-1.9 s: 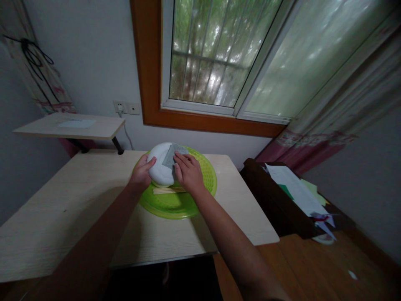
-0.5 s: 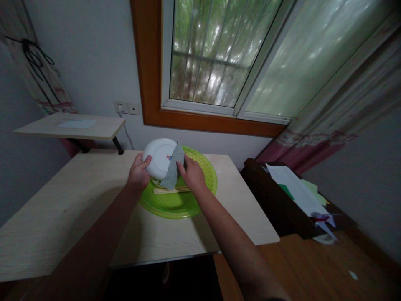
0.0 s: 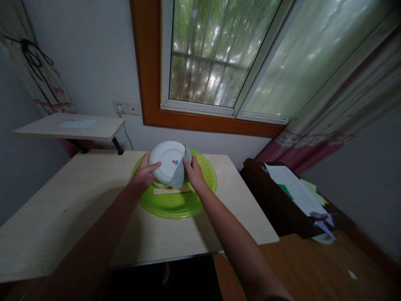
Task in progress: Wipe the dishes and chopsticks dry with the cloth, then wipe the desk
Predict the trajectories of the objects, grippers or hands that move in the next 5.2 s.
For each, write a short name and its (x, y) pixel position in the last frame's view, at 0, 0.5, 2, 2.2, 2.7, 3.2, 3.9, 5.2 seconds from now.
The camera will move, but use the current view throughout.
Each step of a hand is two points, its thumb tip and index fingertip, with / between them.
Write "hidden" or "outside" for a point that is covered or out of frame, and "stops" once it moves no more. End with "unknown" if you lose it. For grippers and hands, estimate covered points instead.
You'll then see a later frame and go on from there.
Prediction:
white floral plate: (169, 162) (172, 167) (167, 165) (169, 166) (171, 172) (163, 160) (163, 162) (160, 157)
gray cloth: (181, 169) (184, 169) (177, 172) (179, 173) (178, 167) (179, 171) (178, 156) (177, 156)
left hand: (162, 162)/(158, 153) (169, 170)/(162, 159) (166, 166)/(158, 156) (168, 168)/(160, 158) (171, 174)/(165, 162) (158, 160)/(149, 154) (159, 159)/(155, 154) (152, 155)/(148, 153)
right hand: (184, 158)/(186, 154) (188, 159)/(188, 151) (183, 161)/(180, 149) (185, 160)/(184, 149) (177, 166)/(173, 152) (186, 159)/(181, 151) (173, 169)/(166, 161) (175, 166)/(170, 160)

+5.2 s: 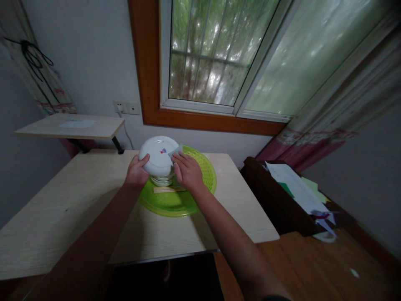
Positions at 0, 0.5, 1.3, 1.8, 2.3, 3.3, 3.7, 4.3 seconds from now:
gray cloth: (176, 155) (172, 155) (173, 177) (177, 171) (168, 159) (168, 171) (178, 176) (177, 177)
right hand: (174, 165)/(169, 159) (171, 172)/(163, 163) (176, 166)/(172, 162) (175, 165)/(173, 163) (166, 178)/(156, 170) (170, 171)/(166, 161) (180, 159)/(184, 149) (182, 161)/(185, 158)

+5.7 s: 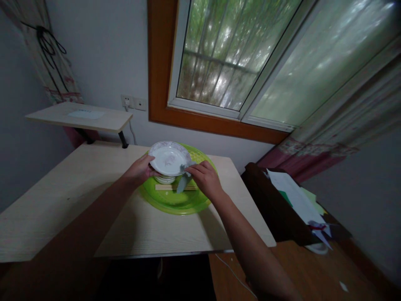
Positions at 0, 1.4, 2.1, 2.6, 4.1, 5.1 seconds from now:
white floral plate: hidden (167, 170) (167, 163) (174, 164) (171, 164) (162, 166)
gray cloth: (184, 177) (163, 161) (168, 179) (171, 155) (182, 162) (168, 157)
right hand: (191, 172)/(185, 169) (163, 169)/(160, 160) (171, 177)/(168, 180) (168, 163)/(167, 153) (180, 164)/(183, 164) (166, 162)/(167, 156)

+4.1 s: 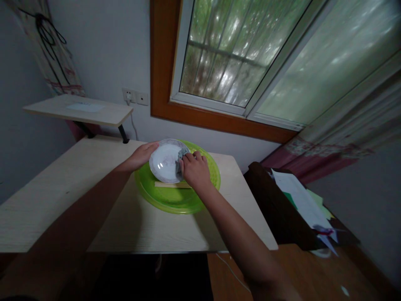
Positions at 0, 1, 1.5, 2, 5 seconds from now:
white floral plate: (170, 161) (161, 163) (164, 163) hidden hidden
gray cloth: (181, 160) (167, 154) (166, 183) (157, 159) (148, 165)
right hand: (180, 161)/(183, 161) (165, 159)/(166, 152) (166, 175)/(171, 180) (157, 162)/(155, 155) (146, 178)/(142, 164)

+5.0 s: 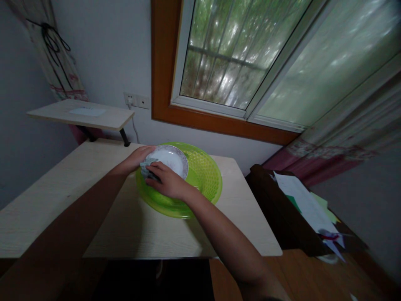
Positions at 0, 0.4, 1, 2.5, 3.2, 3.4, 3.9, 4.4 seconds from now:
gray cloth: (148, 168) (158, 177) (180, 160) (177, 172) (155, 161) (158, 152) (179, 163) (153, 171)
right hand: (146, 181)/(143, 168) (156, 186)/(157, 187) (178, 170)/(181, 168) (173, 170)/(182, 175) (153, 169)/(147, 160) (155, 165)/(154, 154) (174, 166)/(180, 167) (150, 179)/(149, 181)

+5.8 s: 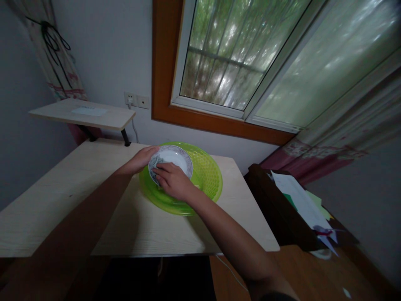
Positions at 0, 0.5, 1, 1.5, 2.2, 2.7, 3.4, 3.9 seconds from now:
white floral plate: (170, 166) (171, 170) (174, 166) (175, 169) (172, 167) (175, 169) (171, 165) (164, 156)
gray cloth: (158, 168) (180, 156) (175, 185) (164, 161) (184, 174) (163, 172) (183, 165) (195, 189)
left hand: (161, 148)/(163, 152) (163, 151)/(168, 152) (163, 149)/(167, 151) (164, 152)/(168, 155) (160, 150)/(165, 151) (162, 151)/(166, 154) (158, 150)/(162, 151) (146, 146)/(152, 147)
right hand: (156, 177)/(150, 171) (178, 164)/(177, 158) (173, 181)/(175, 187) (166, 169)/(159, 162) (182, 172)/(186, 176) (165, 173)/(156, 171) (180, 169)/(182, 166) (193, 185)/(196, 191)

